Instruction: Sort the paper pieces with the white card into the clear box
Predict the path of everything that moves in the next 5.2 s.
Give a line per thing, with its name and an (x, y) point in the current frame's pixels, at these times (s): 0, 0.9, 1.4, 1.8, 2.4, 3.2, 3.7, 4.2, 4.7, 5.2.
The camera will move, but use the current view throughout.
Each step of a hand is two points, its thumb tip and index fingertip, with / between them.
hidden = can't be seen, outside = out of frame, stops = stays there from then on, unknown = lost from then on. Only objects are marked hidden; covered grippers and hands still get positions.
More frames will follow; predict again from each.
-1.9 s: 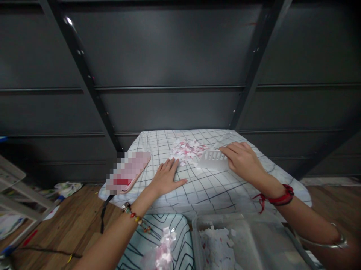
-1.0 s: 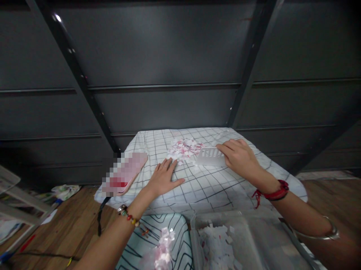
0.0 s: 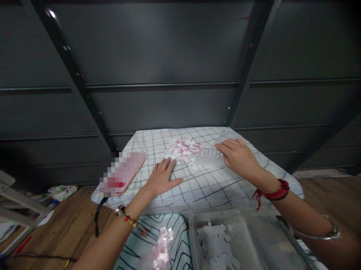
white slotted plastic card: (209, 157) (202, 160) (197, 166) (196, 169) (188, 185) (201, 158) (209, 149) (204, 152) (199, 152) (203, 152)
left hand: (183, 179)/(176, 161) (183, 179)/(176, 161) (170, 181)/(171, 162) (163, 188)/(162, 169) (161, 200)/(159, 176) (177, 180)/(170, 165) (181, 184)/(171, 165) (181, 185)/(171, 165) unknown
right hand: (225, 151)/(215, 150) (217, 152)/(207, 152) (213, 160)/(201, 159) (212, 161)/(201, 161) (205, 174)/(195, 178) (215, 152)/(205, 151) (223, 145)/(214, 144) (219, 150)/(210, 147) (214, 150)/(204, 147) (220, 150)/(209, 147)

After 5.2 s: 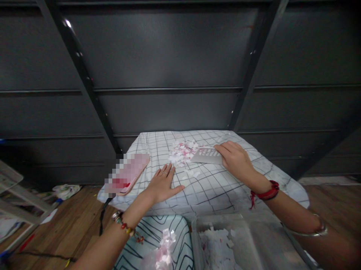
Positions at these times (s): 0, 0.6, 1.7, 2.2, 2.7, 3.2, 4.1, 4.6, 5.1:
white slotted plastic card: (207, 154) (206, 155) (202, 165) (201, 164) (203, 171) (211, 174) (211, 178) (213, 179) (222, 181)
small bunch of white paper pieces: (193, 173) (193, 173) (192, 177) (191, 178) (194, 183) (197, 188) (201, 189) (204, 192) (212, 197)
right hand: (224, 153)/(213, 150) (221, 152)/(211, 149) (218, 161)/(207, 159) (218, 160)/(206, 159) (220, 159)/(209, 161) (225, 162)/(214, 165) (228, 166)/(217, 168) (229, 170)/(219, 171) (241, 169)/(229, 171)

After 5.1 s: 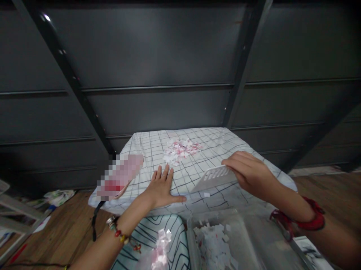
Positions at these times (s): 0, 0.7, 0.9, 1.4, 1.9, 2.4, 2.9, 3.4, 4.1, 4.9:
white slotted plastic card: (214, 178) (224, 195) (219, 185) (212, 165) (190, 152) (189, 155) (193, 161) (197, 163) (198, 164) (201, 166)
small bunch of white paper pieces: (205, 195) (212, 201) (213, 200) hidden hidden hidden hidden hidden hidden hidden
right hand: (232, 166)/(221, 168) (245, 183)/(232, 185) (245, 178)/(230, 181) (231, 157)/(220, 157) (203, 146)/(193, 144) (202, 147)/(191, 148) (209, 153)/(197, 154) (211, 154)/(199, 154) (212, 154)/(201, 156) (218, 159)/(206, 158)

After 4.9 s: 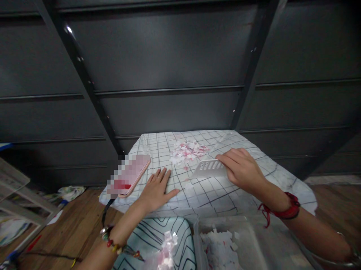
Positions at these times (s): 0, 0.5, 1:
white slotted plastic card: (209, 169) (197, 185) (201, 196)
left hand: (179, 189)/(170, 171) (167, 197)/(161, 177) (167, 195)/(162, 177)
right hand: (228, 162)/(215, 161) (217, 178)/(206, 177) (223, 191)/(209, 188)

